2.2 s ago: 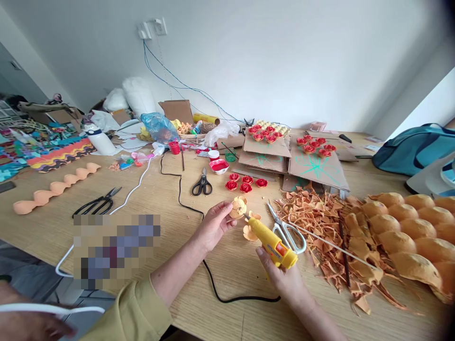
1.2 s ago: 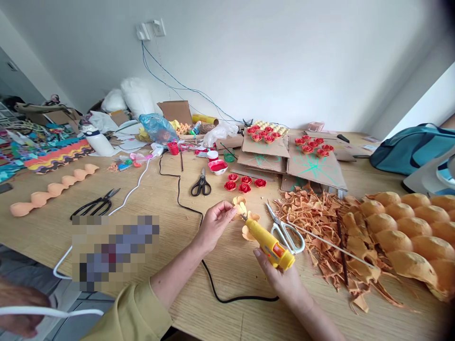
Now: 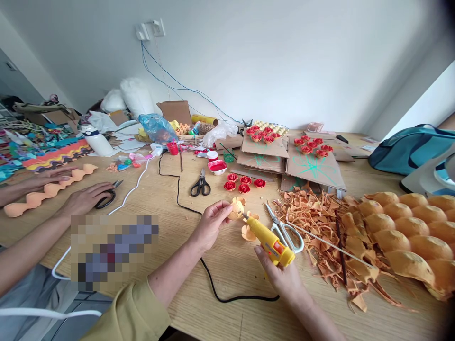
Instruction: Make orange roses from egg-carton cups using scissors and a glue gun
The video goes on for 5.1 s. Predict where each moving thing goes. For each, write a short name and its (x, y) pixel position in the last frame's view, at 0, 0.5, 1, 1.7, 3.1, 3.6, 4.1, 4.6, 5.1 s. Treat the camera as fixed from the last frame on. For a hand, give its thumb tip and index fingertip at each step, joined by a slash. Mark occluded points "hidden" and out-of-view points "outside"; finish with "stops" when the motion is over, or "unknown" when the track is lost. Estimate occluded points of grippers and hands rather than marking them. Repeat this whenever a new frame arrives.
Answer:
yellow hot glue gun: (270, 242) (281, 234) (289, 230) (290, 235) (284, 226) stops
orange egg-carton petal cup: (237, 207) (235, 207) (239, 209) (242, 213) (265, 226) (259, 230) (257, 232) stops
left hand: (234, 206)/(232, 210) (234, 205)/(231, 209) (239, 210)/(235, 214) (240, 215)/(238, 219) (252, 242)/(251, 226) (258, 246)/(255, 223) (258, 245)/(255, 223) (260, 245)/(252, 224) (259, 246)/(255, 221)
right hand: (255, 247)/(263, 262) (266, 236)/(267, 240) (275, 241)/(274, 235) (291, 239)/(299, 231) (274, 225)/(279, 238) (268, 228)/(272, 240) (265, 229)/(271, 243) (263, 229)/(269, 244) (262, 231)/(269, 245)

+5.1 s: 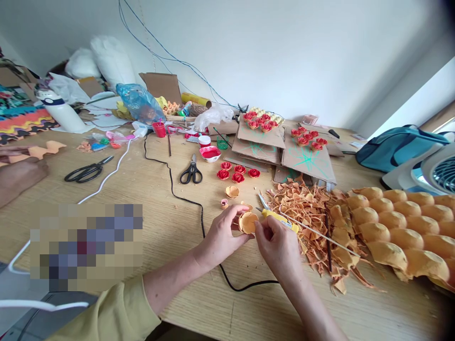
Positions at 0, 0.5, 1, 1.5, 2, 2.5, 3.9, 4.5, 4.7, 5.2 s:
orange egg-carton petal cup: (249, 223) (248, 222) (247, 223) (241, 227) (240, 228) (241, 229) (236, 228) (208, 198) (209, 201) (210, 207)
larger orange egg-carton petal cup: (243, 224) (243, 224) (243, 225) (240, 230) (240, 232) (240, 233) (235, 232) (209, 202) (210, 204) (211, 210)
left hand: (252, 237)/(249, 213) (255, 233)/(251, 215) (251, 233)/(254, 215) (241, 221)/(250, 218) (243, 226)/(249, 225) (245, 225)/(251, 225) (240, 229)/(244, 227) (202, 198)/(210, 194) (204, 202)/(212, 199) (205, 200)/(210, 199)
right hand: (256, 223)/(263, 237) (256, 223)/(263, 237) (258, 219)/(258, 227) (252, 222)/(253, 229) (251, 225)/(250, 230) (249, 227)/(248, 227) (257, 224)/(255, 224) (275, 238)/(283, 234) (274, 236)/(280, 232) (277, 224)/(292, 221)

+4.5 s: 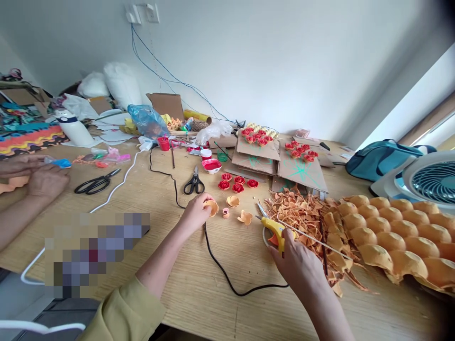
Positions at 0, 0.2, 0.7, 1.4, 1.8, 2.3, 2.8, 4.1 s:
yellow hot glue gun: (276, 230) (275, 229) (278, 219) (284, 217) (287, 216) (287, 216) (289, 217) (280, 220)
orange egg-carton petal cup: (211, 207) (211, 210) (212, 216) (212, 215) (215, 214) (218, 216) (220, 224) (220, 229)
larger orange egg-carton petal cup: (212, 211) (212, 213) (212, 218) (213, 218) (216, 218) (219, 220) (221, 227) (220, 232)
left hand: (205, 207)/(214, 204) (207, 211)/(215, 208) (208, 209)/(212, 208) (208, 216)/(213, 217) (213, 217)/(220, 215) (226, 216)/(226, 214) (225, 222)/(231, 222) (227, 216)/(228, 214)
right hand: (274, 244)/(282, 241) (273, 243)/(279, 239) (276, 230)/(290, 227) (282, 230)/(275, 226) (285, 228)/(279, 228) (284, 229)/(281, 234) (286, 230)/(278, 226) (282, 230)/(272, 225)

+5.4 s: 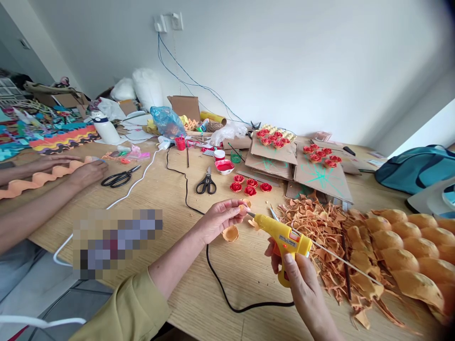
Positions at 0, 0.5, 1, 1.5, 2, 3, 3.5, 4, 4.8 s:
right hand: (284, 253)/(269, 255) (281, 254)/(269, 258) (284, 253)/(271, 258) (285, 252)/(273, 259) stops

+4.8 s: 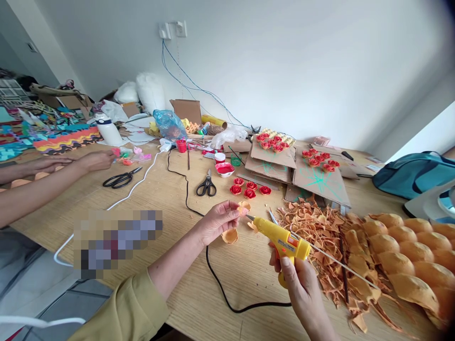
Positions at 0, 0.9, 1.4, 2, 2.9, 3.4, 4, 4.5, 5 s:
yellow hot glue gun: (282, 241) (288, 239) (299, 230) (293, 239) (276, 242) stops
orange egg-carton petal cup: (230, 235) (230, 235) (230, 235) (230, 235) (238, 229) (238, 228) (239, 227) (252, 226) (249, 227)
larger orange egg-carton petal cup: (230, 238) (230, 238) (230, 238) (230, 238) (237, 232) (239, 231) (238, 230) (249, 228) (247, 229)
small rolled orange rose bud: (242, 210) (243, 212) (201, 177) (222, 186) (253, 225) (257, 223) (270, 224) (263, 225) (253, 227)
left hand: (242, 212)/(240, 209) (242, 214)/(241, 210) (199, 178)/(199, 176) (217, 189)/(219, 184) (250, 232)/(250, 222) (249, 223)/(249, 219) (240, 234)/(241, 222) (251, 236)/(257, 214) (256, 241)/(259, 215)
right hand: (282, 256)/(273, 264) (283, 253)/(275, 264) (292, 239)/(290, 245) (294, 245)/(298, 249) (255, 231)/(250, 224) (263, 229)/(259, 221) (277, 225)/(271, 219) (270, 228)/(266, 222) (260, 234)/(252, 225)

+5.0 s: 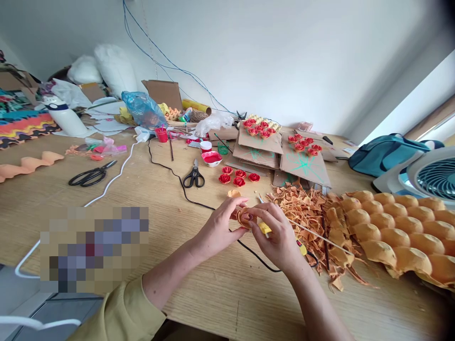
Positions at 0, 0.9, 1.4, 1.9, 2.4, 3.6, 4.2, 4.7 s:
orange egg-carton petal cup: (240, 215) (240, 216) (241, 216) (241, 217) (227, 213) (229, 228) stops
larger orange egg-carton petal cup: (238, 217) (238, 218) (239, 218) (240, 218) (227, 216) (228, 231) (225, 232) (224, 231)
small rolled orange rose bud: (244, 215) (243, 216) (244, 216) (242, 216) (227, 212) (229, 228) stops
left hand: (247, 227)/(250, 203) (247, 227)/(250, 202) (248, 228)/(252, 205) (249, 227)/(251, 208) (227, 222)/(230, 209) (230, 236)/(232, 225) stops
right hand: (251, 221)/(243, 213) (250, 222)/(242, 213) (249, 222)/(243, 212) (247, 222)/(242, 214) (254, 218)/(249, 214) (232, 229)/(230, 224) (229, 231)/(227, 230) (230, 231)/(226, 229)

